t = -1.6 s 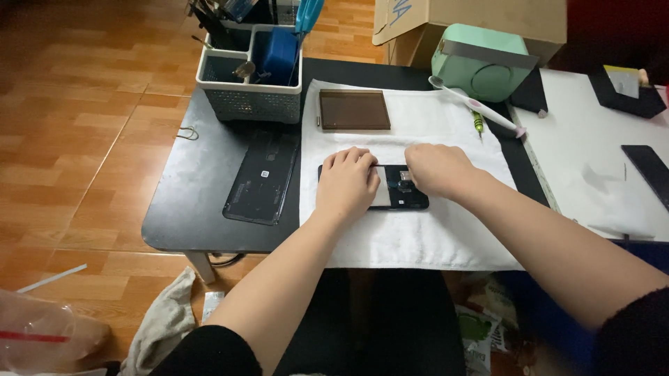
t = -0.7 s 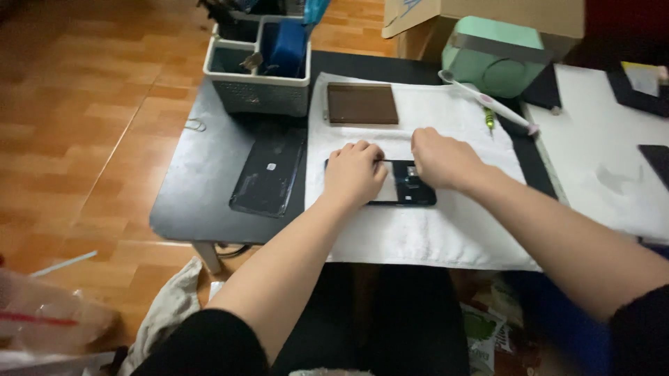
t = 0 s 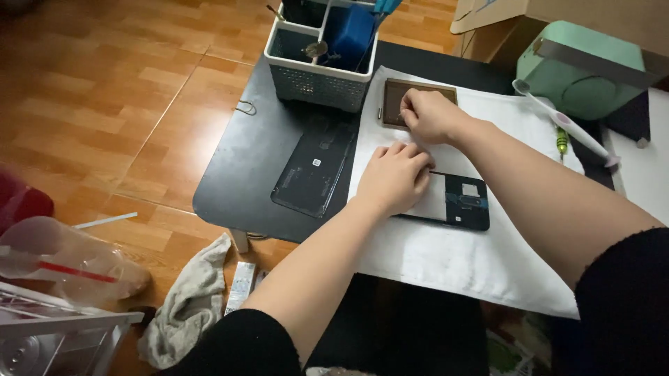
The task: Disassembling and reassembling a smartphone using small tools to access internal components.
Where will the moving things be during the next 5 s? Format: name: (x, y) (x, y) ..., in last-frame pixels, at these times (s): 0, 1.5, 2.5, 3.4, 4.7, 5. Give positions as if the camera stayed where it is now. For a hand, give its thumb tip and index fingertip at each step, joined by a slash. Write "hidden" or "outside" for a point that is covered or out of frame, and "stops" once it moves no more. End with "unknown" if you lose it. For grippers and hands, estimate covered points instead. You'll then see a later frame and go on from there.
right hand: (402, 114)/(405, 117) (475, 177)/(471, 179) (471, 180)/(472, 186) (472, 166)/(467, 156) (470, 174)/(471, 165) (471, 181)/(472, 165)

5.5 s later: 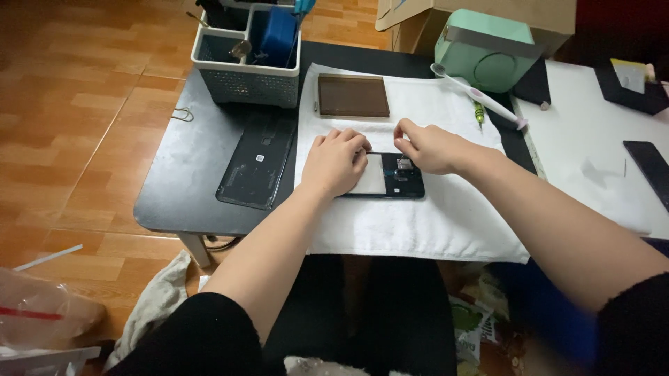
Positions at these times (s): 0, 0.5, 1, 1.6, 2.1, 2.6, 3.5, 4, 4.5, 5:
right hand: (399, 143)/(403, 144) (406, 156)/(402, 154) (403, 163)/(400, 159) (394, 161)/(405, 162) (401, 159)/(403, 158) (401, 159)/(403, 159) (337, 105)/(339, 104) (446, 121)/(437, 117) (417, 168)/(415, 155) (402, 161)/(403, 151)

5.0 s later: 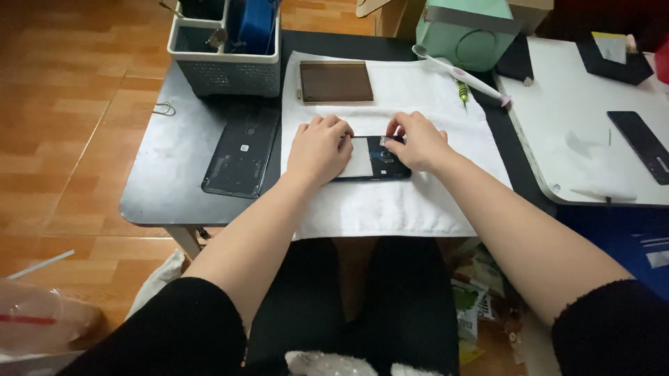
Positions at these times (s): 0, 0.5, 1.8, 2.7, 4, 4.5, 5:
small silver metal plate: (386, 141) (385, 141) (392, 139) (375, 81) (372, 74) (369, 69) (369, 65)
left hand: (347, 141)/(349, 139) (345, 140)/(350, 136) (355, 109)/(348, 91) (362, 89)/(357, 90) (378, 100)/(365, 99) (374, 100)/(365, 98) (373, 100)/(365, 92)
right hand: (388, 145)/(388, 135) (387, 145)/(388, 137) (390, 144)/(393, 138) (380, 83)/(379, 80) (382, 99)/(370, 82) (381, 96)/(367, 72) (377, 100)/(364, 67)

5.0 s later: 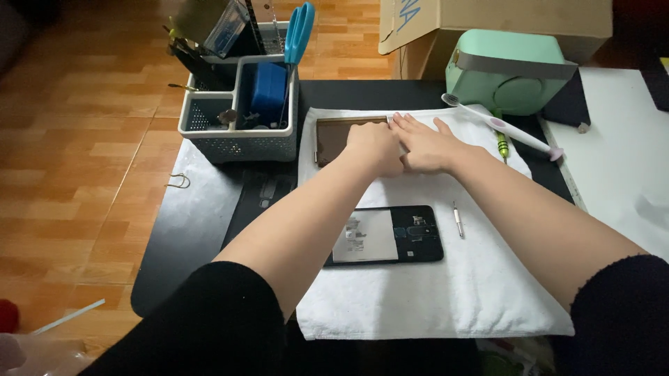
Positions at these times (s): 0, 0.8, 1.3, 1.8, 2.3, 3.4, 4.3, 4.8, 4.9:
left hand: (397, 157)/(387, 146) (377, 152)/(388, 140) (374, 149)/(389, 128) (379, 152)/(387, 138) (382, 153)/(387, 137) (386, 151)/(389, 134) (375, 144)/(384, 132) (370, 146)/(382, 132) (369, 144)/(381, 129)
right hand: (401, 160)/(386, 121) (397, 165)/(389, 126) (396, 168)/(388, 126) (395, 169)/(385, 129) (393, 168)/(387, 126) (389, 166)/(388, 125) (396, 165)/(390, 124) (405, 165)/(391, 126) (405, 165)/(391, 124)

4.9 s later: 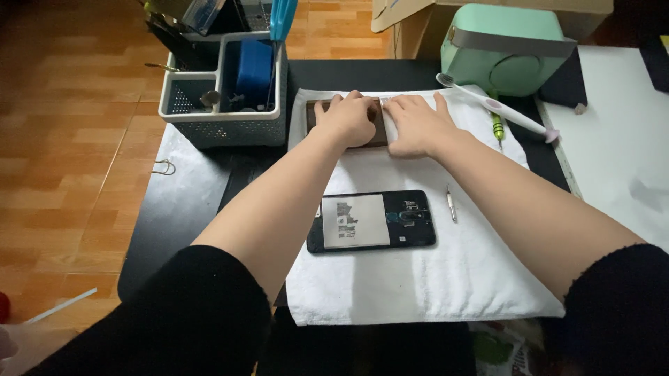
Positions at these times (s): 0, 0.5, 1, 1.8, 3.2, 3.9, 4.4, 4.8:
green precision screwdriver: (497, 125) (497, 125) (497, 125) (497, 125) (497, 125) (496, 120) (503, 147) (521, 201)
thin silver metal tool: (451, 204) (451, 204) hidden hidden (443, 222) stops
left hand: (362, 128)/(374, 112) (345, 141)/(352, 121) (333, 204)/(346, 178) (354, 224)/(352, 196) (407, 209)/(404, 191) stops
right hand: (399, 149)/(384, 107) (405, 151)/(401, 97) (447, 199)/(423, 175) (419, 240)/(425, 225) (457, 232)/(465, 218) (505, 138)/(495, 136) (519, 159)/(505, 160) (477, 209)/(490, 191)

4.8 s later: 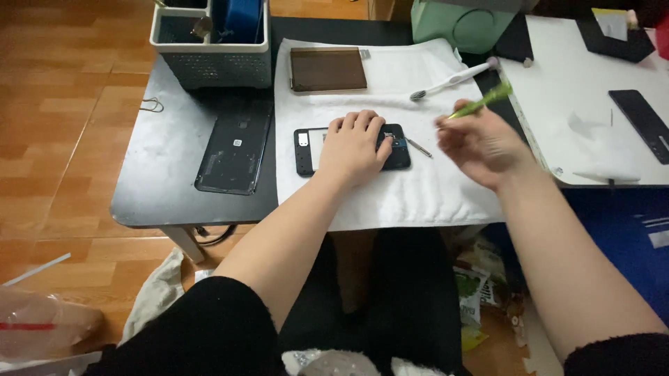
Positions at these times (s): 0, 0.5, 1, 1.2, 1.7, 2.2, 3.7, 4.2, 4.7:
green precision screwdriver: (479, 103) (451, 113) (435, 125) (435, 133) (437, 137) (438, 140) (412, 121) (407, 114) (397, 103)
right hand: (445, 121)/(455, 106) (422, 115)/(422, 125) (406, 133)/(407, 138) (406, 136)/(404, 138) (406, 139)/(404, 146) (406, 141)/(405, 149) (397, 135)/(398, 139) (390, 127)/(397, 141) (382, 122)/(398, 143)

